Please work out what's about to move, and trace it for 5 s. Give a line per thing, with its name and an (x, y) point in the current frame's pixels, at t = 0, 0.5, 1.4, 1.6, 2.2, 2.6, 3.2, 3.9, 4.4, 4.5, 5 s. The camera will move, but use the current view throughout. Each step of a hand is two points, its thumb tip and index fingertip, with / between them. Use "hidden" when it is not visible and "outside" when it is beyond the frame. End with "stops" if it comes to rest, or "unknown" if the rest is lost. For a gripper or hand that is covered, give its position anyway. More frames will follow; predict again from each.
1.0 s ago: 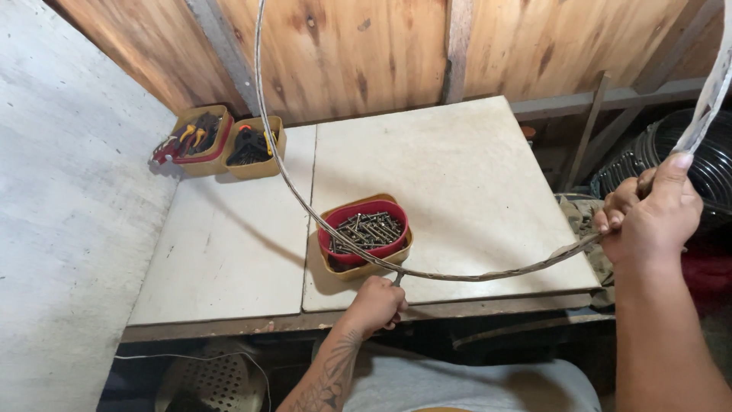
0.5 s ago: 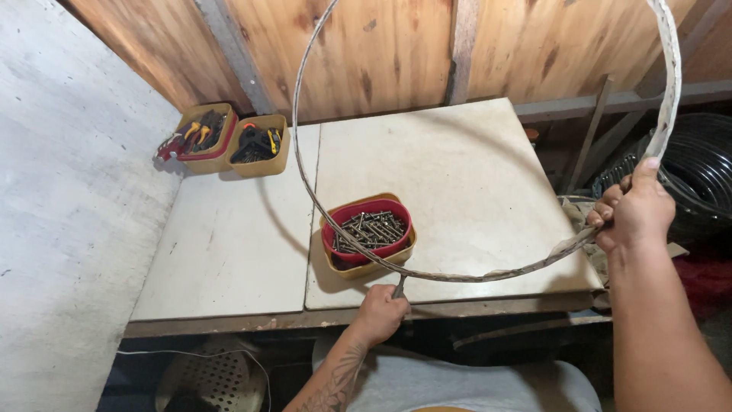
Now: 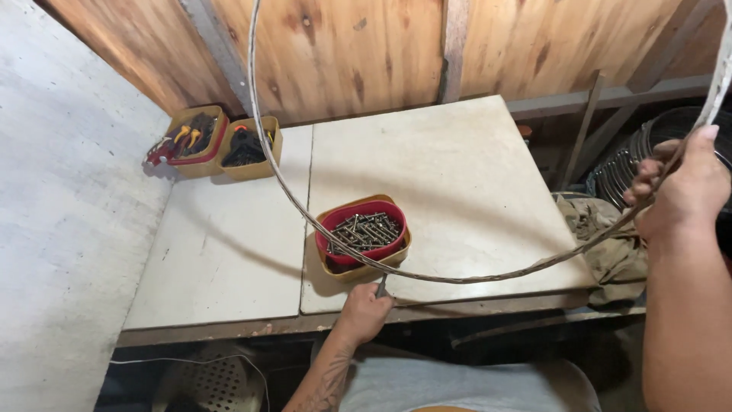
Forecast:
thin metal wheel rim: (475, 279) (479, 286) (482, 286) (480, 287) (480, 287) (479, 291) (473, 296) (477, 297) (484, 292) (484, 290) (485, 284)
left hand: (385, 300)/(373, 307) (389, 310)/(383, 316) (386, 303)/(379, 301) (393, 305)/(378, 297) (387, 308)/(370, 293) (388, 306)/(372, 306) (385, 311)/(371, 314) (390, 315)/(379, 312) (392, 304)/(395, 314) (391, 304)/(393, 310) (398, 308)/(384, 305)
right hand: (718, 130)/(661, 154) (692, 136)/(654, 162) (719, 143)/(671, 165) (716, 140)/(673, 161) (717, 140)/(674, 162) (694, 144)/(658, 172) (651, 164)/(628, 192) (673, 162)/(643, 190) (716, 152)/(672, 176) (717, 153)/(673, 176) (704, 128)/(669, 157)

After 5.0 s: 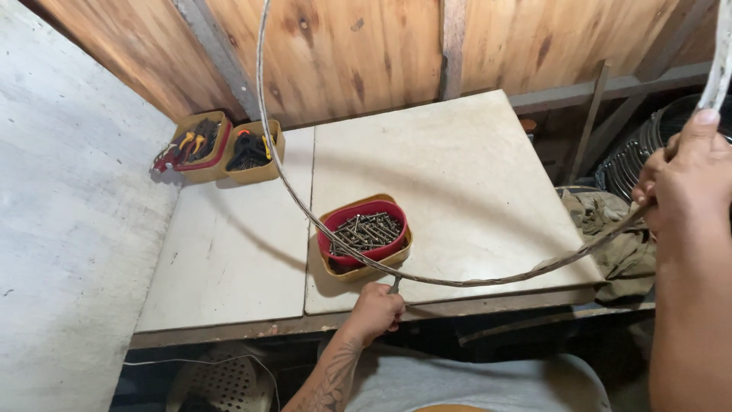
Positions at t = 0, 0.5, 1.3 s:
right hand: (713, 115)/(677, 147) (658, 134)/(637, 167) (689, 128)/(653, 163)

